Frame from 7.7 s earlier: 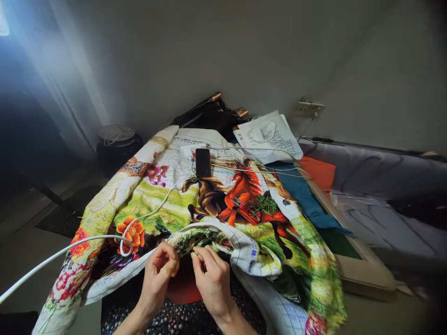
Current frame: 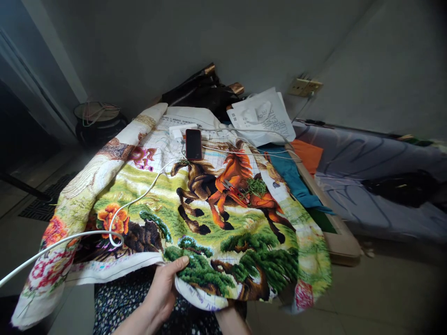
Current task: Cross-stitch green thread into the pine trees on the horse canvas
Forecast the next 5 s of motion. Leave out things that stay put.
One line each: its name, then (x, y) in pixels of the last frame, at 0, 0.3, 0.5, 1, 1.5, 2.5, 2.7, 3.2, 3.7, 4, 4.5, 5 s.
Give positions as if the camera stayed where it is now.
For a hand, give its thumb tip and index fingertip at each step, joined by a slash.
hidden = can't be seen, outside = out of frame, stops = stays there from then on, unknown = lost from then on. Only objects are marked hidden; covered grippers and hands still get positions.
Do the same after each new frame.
needle with green thread: hidden hidden (194, 300) (192, 251) (200, 261) (208, 252) (202, 252) (199, 254) (193, 254) (190, 252) (191, 250) (187, 279)
left hand: (190, 256)/(188, 252) (189, 256)/(187, 251) (187, 254)/(185, 246) (188, 255)/(186, 247) (188, 253)/(188, 250) (188, 252)/(186, 248) (188, 252)/(188, 252) (184, 256)/(184, 255) (185, 260)/(186, 247) (183, 264)/(184, 248) (183, 253)/(181, 247) (185, 253)/(184, 255)

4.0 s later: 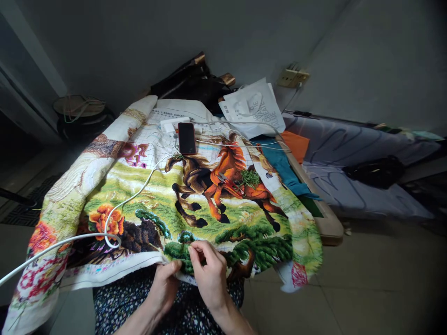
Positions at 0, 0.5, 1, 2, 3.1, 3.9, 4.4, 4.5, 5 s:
needle with green thread: (189, 247) (190, 245) (187, 274) (192, 254) (188, 257) (188, 245) (188, 243) (189, 243) (204, 237)
left hand: (183, 259)/(182, 243) (182, 248)/(180, 242) (184, 248)/(183, 250) (186, 246)/(186, 246) stops
right hand: (193, 247)/(191, 250) (194, 246)/(192, 249) (192, 273)/(190, 276) (197, 256)/(191, 260) (190, 256)/(190, 263) (192, 248)/(188, 248) (192, 246)/(189, 250) (194, 242)/(191, 248) (206, 235)/(204, 237)

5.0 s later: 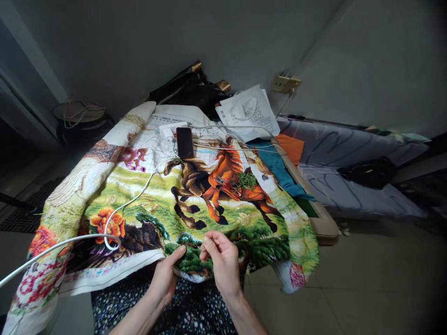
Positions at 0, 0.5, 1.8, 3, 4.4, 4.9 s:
needle with green thread: (203, 238) (192, 255) (191, 255) (205, 239) (206, 240) (194, 256)
right hand: (205, 236)/(203, 238) (195, 255)/(190, 256) (192, 254)/(192, 256) (207, 236)/(206, 240) (207, 238)/(206, 244) (196, 256)/(194, 265)

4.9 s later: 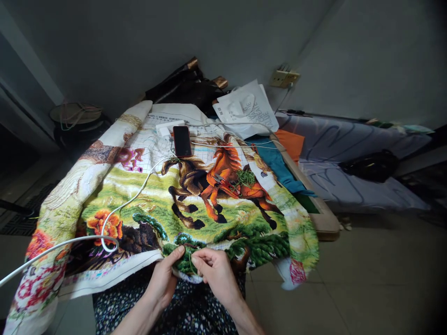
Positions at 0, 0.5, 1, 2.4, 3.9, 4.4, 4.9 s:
needle with green thread: (191, 256) (189, 255) (187, 258) (203, 241) (188, 258) stops
right hand: (193, 257)/(191, 265) (191, 255)/(190, 263) (191, 255)/(189, 263) (205, 241)/(201, 242) (191, 259)/(188, 265) (193, 258)/(189, 264) (192, 255)/(187, 262)

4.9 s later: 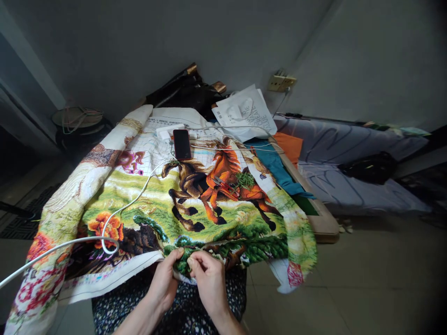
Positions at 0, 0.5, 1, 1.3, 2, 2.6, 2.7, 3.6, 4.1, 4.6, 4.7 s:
needle with green thread: (188, 259) (187, 257) (191, 243) (198, 237) (193, 260) (191, 259) (189, 259) (189, 252) (200, 238) (198, 249) (189, 263)
right hand: (192, 257)/(187, 264) (190, 255)/(189, 260) (196, 242)/(192, 249) (200, 234)/(199, 240) (197, 261)/(193, 267) (192, 260)/(190, 265) (191, 259)/(189, 264) (191, 255)/(189, 252) (202, 234)/(201, 242) (201, 251)/(198, 253) (193, 262)/(190, 268)

